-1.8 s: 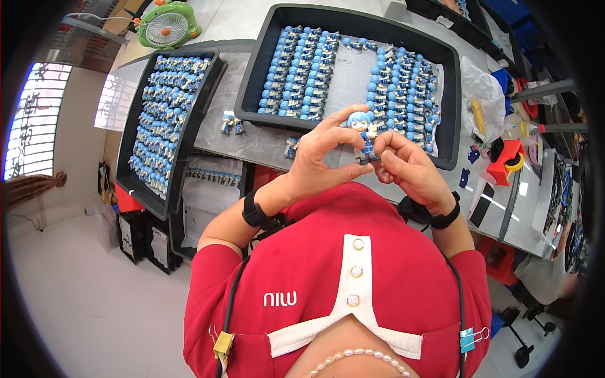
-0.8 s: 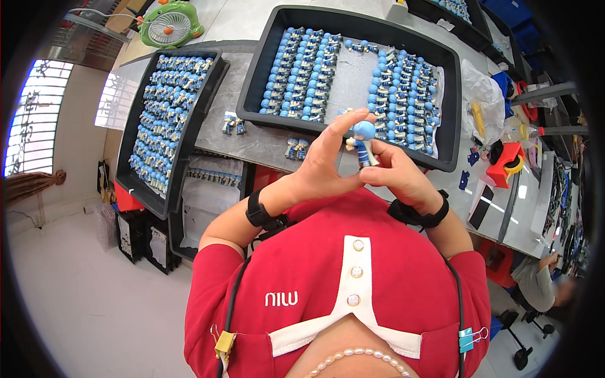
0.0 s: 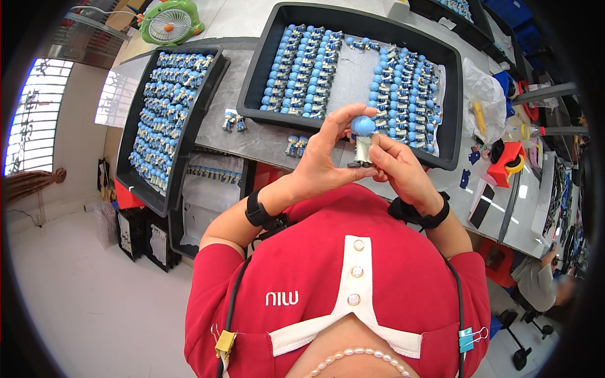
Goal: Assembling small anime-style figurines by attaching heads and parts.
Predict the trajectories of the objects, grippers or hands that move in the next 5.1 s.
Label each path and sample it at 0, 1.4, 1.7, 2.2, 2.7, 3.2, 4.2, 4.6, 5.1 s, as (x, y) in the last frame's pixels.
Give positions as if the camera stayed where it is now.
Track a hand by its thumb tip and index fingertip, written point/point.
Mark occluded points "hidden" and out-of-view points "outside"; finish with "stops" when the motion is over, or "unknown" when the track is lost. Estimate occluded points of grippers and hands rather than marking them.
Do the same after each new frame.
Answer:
blue-haired figurine with white cape: (363, 141) (362, 138) (364, 142) (368, 147) (368, 152) (365, 142) (368, 152) (369, 157) (362, 136)
small red and grey sanding pad: hidden (372, 140) (370, 180) (367, 152) (373, 163) (384, 179) (381, 168) (374, 167) (400, 155)
left hand: (374, 173)/(365, 106) (362, 157)/(377, 107) (367, 160)/(383, 114) (368, 160)/(385, 118) (370, 162)/(386, 122) (371, 168)/(372, 115) (371, 170)/(384, 127) (371, 168)/(385, 128) (376, 163)/(371, 113)
right hand: (371, 147)/(374, 160) (379, 152)/(377, 138) (388, 174)/(379, 169) (387, 169)/(380, 162) (388, 164)/(382, 158) (396, 186)/(389, 182) (399, 175)/(391, 167) (392, 182)/(384, 179) (410, 162)/(404, 150)

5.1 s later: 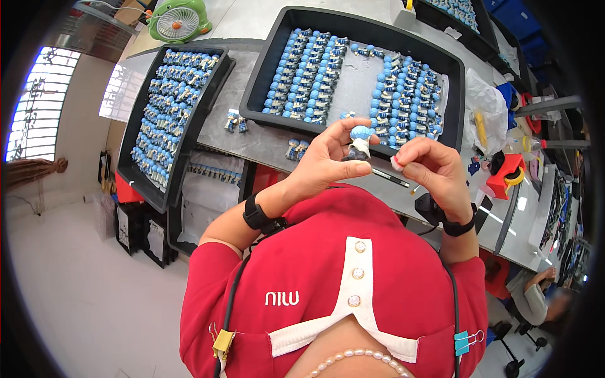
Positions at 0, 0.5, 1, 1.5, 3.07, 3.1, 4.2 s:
pair of blue-haired figurines: (235, 121) (235, 121) (235, 121) (235, 121) (258, 119) (258, 119) hidden
small red and grey sanding pad: (396, 163) (403, 142) hidden hidden hidden hidden hidden
left hand: (372, 170)/(370, 120) (372, 170)/(368, 119) (368, 165)/(369, 110) (366, 164)/(359, 109) (260, 128)/(257, 112) (260, 128)/(257, 113) (158, 106)/(154, 98)
right hand: (406, 170)/(400, 158) (392, 145)/(391, 134) (380, 131)/(364, 143) (374, 121)/(351, 133) (349, 118)/(334, 117) (350, 118)/(335, 117) (336, 96)/(328, 100)

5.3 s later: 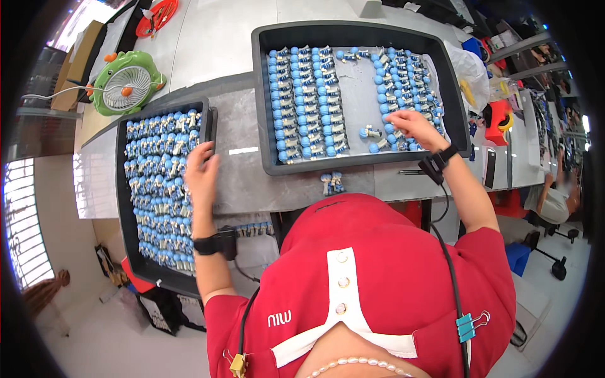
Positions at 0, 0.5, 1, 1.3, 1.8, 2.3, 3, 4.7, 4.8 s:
blue-haired figurine with white cape: (370, 132) (361, 133) (362, 129) (402, 136) (435, 166) (439, 166) (444, 166) (451, 170) (452, 170)
left hand: (217, 157)/(211, 144) (343, 172)/(342, 158) (365, 159)/(353, 139) (395, 144)/(388, 127) (414, 156)/(415, 146) (406, 147)/(416, 145) (408, 147)/(421, 145) (424, 163)/(408, 138) (422, 161)/(406, 138)
right hand: (392, 119)/(388, 122) (365, 136)/(369, 121) (366, 141)/(367, 130) (397, 159)/(395, 143) (422, 191)/(411, 139) (427, 194)/(407, 139) (426, 191)/(409, 140) (420, 182)/(418, 140) (419, 182)/(419, 142)

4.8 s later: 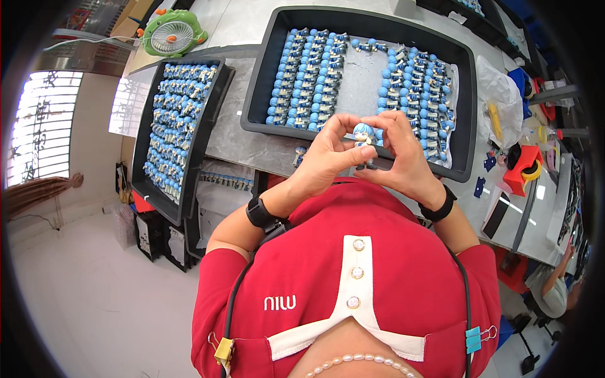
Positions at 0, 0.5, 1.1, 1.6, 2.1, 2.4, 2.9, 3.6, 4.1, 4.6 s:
blue-haired figurine with white cape: (364, 145) (367, 140) (360, 148) (342, 167) (275, 159) (285, 153) stops
blue-haired figurine with white cape: hidden hidden hidden hidden hidden hidden (388, 112) (369, 133) (368, 138) (363, 143)
small red and grey sanding pad: hidden hidden hidden hidden hidden hidden hidden (390, 121) (389, 130) (388, 140)
left hand: (367, 144)/(365, 120) (356, 132)/(377, 119) (351, 137)/(371, 123) (346, 143)/(366, 129) (285, 155)/(277, 146) (295, 155)/(285, 143) (293, 161)/(285, 144) (341, 142)/(345, 118) (361, 145)/(364, 115) (369, 158)/(360, 114)
right hand: (363, 169)/(368, 122) (364, 166)/(375, 114) (364, 170)/(372, 120) (356, 178)/(358, 137) (376, 159)/(376, 135) (392, 128)/(390, 113) (394, 123)/(385, 117) (374, 134)/(364, 115) (374, 136)/(359, 118) (373, 138)/(359, 122)

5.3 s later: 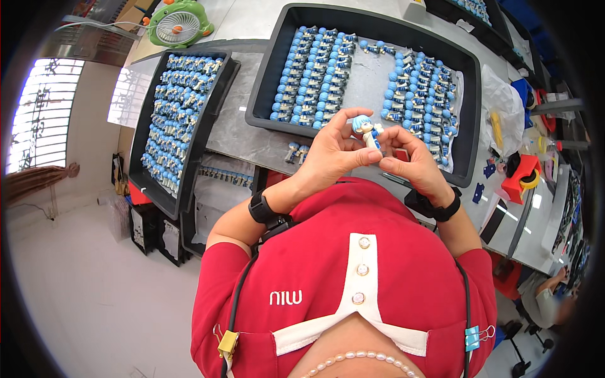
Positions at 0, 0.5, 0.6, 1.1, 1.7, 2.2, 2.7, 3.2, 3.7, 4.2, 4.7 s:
blue-haired figurine with white cape: (368, 135) (370, 136) (366, 136) (367, 138) (370, 142) (370, 146) (373, 148) (374, 147) (374, 145) (375, 147) (373, 141)
small red and grey sanding pad: (399, 154) (399, 154) (392, 146) (403, 137) (387, 150) (382, 159) (390, 154) (389, 151) (391, 147) (386, 149) (418, 126)
left hand: (381, 154)/(370, 112) (381, 163)/(372, 108) (381, 162)/(370, 107) (378, 165)/(370, 110) (383, 170)/(377, 115) (379, 176)/(378, 118) (387, 180)/(380, 121) (386, 180)/(383, 121) (390, 181)/(386, 121) (388, 177)/(384, 117) (385, 173)/(378, 107)
right hand: (382, 162)/(377, 142) (382, 160)/(379, 138) (389, 149)/(383, 131) (407, 137)/(396, 117) (394, 155)/(391, 141) (387, 177)/(390, 155) (397, 161)/(401, 149) (397, 153)/(401, 147) (397, 151)/(402, 146) (395, 151)/(399, 147) (424, 124)/(415, 107)

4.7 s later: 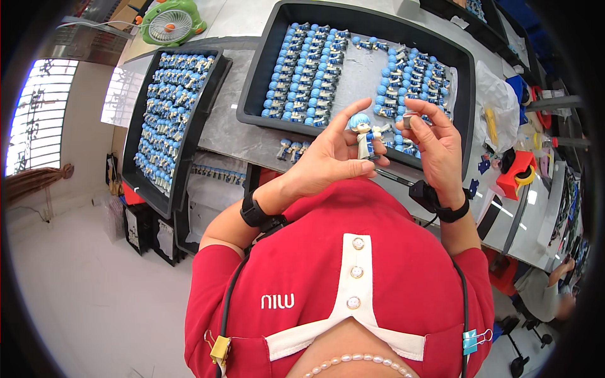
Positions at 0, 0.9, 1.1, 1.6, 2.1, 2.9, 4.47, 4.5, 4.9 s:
blue-haired figurine with white cape: (364, 136) (352, 138) (353, 138) (357, 140) (347, 136) (235, 114) (233, 123) stops
small red and grey sanding pad: (410, 121) (400, 126) (397, 124) (384, 114) (382, 126) (407, 94) hidden hidden hidden
left hand: (376, 168)/(369, 102) (332, 108)/(377, 117) (333, 109)/(375, 117) (343, 117)/(373, 120) (335, 114)/(367, 116) (240, 118)/(231, 110) (370, 175)/(365, 100) stops
right hand: (417, 119)/(407, 101) (407, 130)/(399, 115) (400, 135)/(397, 116) (390, 122)/(390, 115) (386, 132)/(388, 116) (414, 95)/(407, 92) (383, 126)/(366, 138) (384, 126)/(366, 138) (388, 130)/(370, 141)

